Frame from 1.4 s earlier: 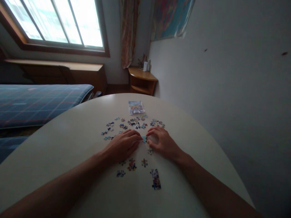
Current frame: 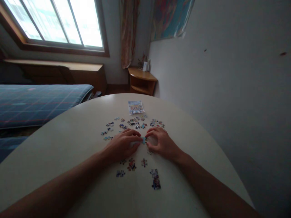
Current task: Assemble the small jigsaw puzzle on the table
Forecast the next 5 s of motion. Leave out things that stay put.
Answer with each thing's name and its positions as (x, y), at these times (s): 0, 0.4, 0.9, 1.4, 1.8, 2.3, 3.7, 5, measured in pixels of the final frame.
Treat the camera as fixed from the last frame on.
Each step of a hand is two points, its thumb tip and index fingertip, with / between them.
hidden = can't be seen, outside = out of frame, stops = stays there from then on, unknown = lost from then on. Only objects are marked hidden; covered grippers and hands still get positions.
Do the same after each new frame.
left hand: (138, 144)/(144, 142) (140, 146)/(147, 144) (139, 146)/(146, 144) (139, 143)/(146, 142) (139, 140)/(144, 140) (135, 135)/(139, 134) (122, 144)/(124, 142) (123, 148)/(126, 147)
right hand: (148, 143)/(145, 138) (148, 143)/(146, 138) (170, 122)/(167, 119) (167, 125)/(164, 123) (163, 126)/(163, 124) (159, 125)/(160, 124) (142, 141)/(138, 139) (143, 144)/(137, 140)

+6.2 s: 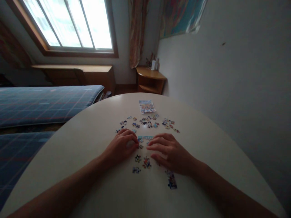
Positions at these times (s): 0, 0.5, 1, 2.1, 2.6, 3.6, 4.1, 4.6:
black, white and green puzzle piece: (138, 159) (138, 159) (138, 157) (139, 153) stops
left hand: (137, 144)/(138, 145) (138, 143)/(138, 144) (138, 144)/(138, 145) (138, 145)/(139, 144) (135, 147)/(138, 146) (135, 152)/(138, 152) stops
right hand: (151, 155)/(146, 150) (143, 178)/(137, 168) (143, 178)/(136, 166) (144, 174)/(140, 161) (145, 175)/(140, 161) (146, 172)/(140, 156) stops

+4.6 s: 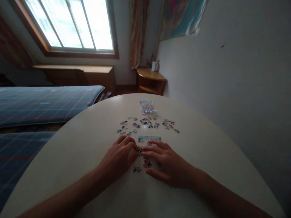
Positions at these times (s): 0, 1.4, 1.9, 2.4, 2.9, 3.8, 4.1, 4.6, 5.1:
light blue patterned puzzle piece: (135, 131) (135, 131) (135, 131) (135, 131) (134, 137) (133, 137) (136, 137) (148, 147) (151, 147)
left hand: (136, 151)/(137, 152) (138, 152)/(140, 154) (125, 138)/(126, 136) (131, 138)/(135, 131) (133, 137)/(134, 138) (132, 137)/(134, 135) (134, 137)/(136, 136) (147, 150)/(146, 144) (144, 149)/(146, 146)
right hand: (147, 172)/(141, 155) (147, 172)/(141, 155) (157, 144)/(153, 139) (165, 131)/(162, 128) (164, 132)/(161, 129) (164, 132)/(161, 129) (160, 136)/(158, 134) (148, 159)/(146, 151) (149, 152)/(149, 144)

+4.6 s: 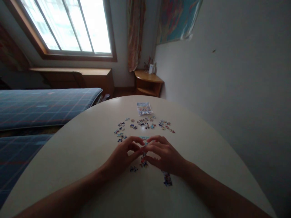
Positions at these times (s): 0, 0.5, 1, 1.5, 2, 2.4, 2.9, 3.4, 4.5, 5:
light blue patterned puzzle piece: (144, 147) (146, 147) (146, 147) (154, 136) (154, 136) (153, 138) (151, 142) stops
left hand: (144, 150)/(143, 144) (141, 149)/(142, 146) (140, 147)/(142, 148) (140, 153)/(146, 144) stops
right hand: (145, 158)/(143, 151) (145, 151)/(145, 144) (145, 151)/(144, 144) (154, 138)/(153, 132) (154, 138)/(154, 134) (152, 140)/(154, 136) (150, 145)/(151, 140) (149, 146)/(151, 141) (154, 141)/(152, 139) (152, 142)/(151, 141)

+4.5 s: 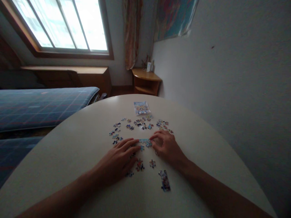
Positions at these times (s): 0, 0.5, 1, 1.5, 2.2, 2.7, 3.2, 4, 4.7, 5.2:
left hand: (135, 157)/(142, 149) (135, 158)/(142, 149) (135, 157)/(142, 148) (135, 157)/(141, 149) (135, 158)/(142, 149) (135, 157)/(142, 147) (135, 157)/(143, 148) (135, 157)/(143, 149) (125, 137)/(126, 132) (122, 119)/(122, 115)
right hand: (152, 141)/(149, 140) (149, 143)/(148, 142) (149, 145)/(147, 144) (148, 144)/(147, 144) (149, 148)/(146, 145) (150, 145)/(146, 144) (151, 146)/(147, 145) (163, 130)/(159, 124) (160, 131)/(158, 125) (160, 131)/(158, 126)

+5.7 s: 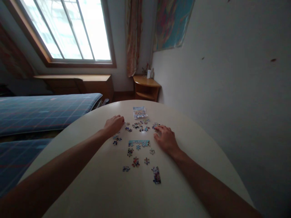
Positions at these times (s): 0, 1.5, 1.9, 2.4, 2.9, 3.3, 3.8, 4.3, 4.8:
pale blue and white puzzle piece: (124, 122) (137, 134) (138, 137) (141, 139) (141, 140) (141, 141) (140, 141) (141, 139) (142, 142)
left hand: (123, 122)/(124, 123) (136, 136)/(138, 134) (137, 138)/(138, 137) (139, 141)/(140, 140) (138, 141)/(140, 139) (140, 141)/(143, 139) (139, 140)/(142, 138) (138, 141)/(141, 138) (139, 142)/(140, 143)
right hand: (155, 133)/(154, 128) (155, 133)/(153, 129) (146, 141)/(143, 135) (143, 143)/(142, 139) (144, 142)/(143, 138) (142, 147)/(145, 143) (143, 145)/(144, 143) (143, 145)/(142, 138) (142, 145)/(146, 142)

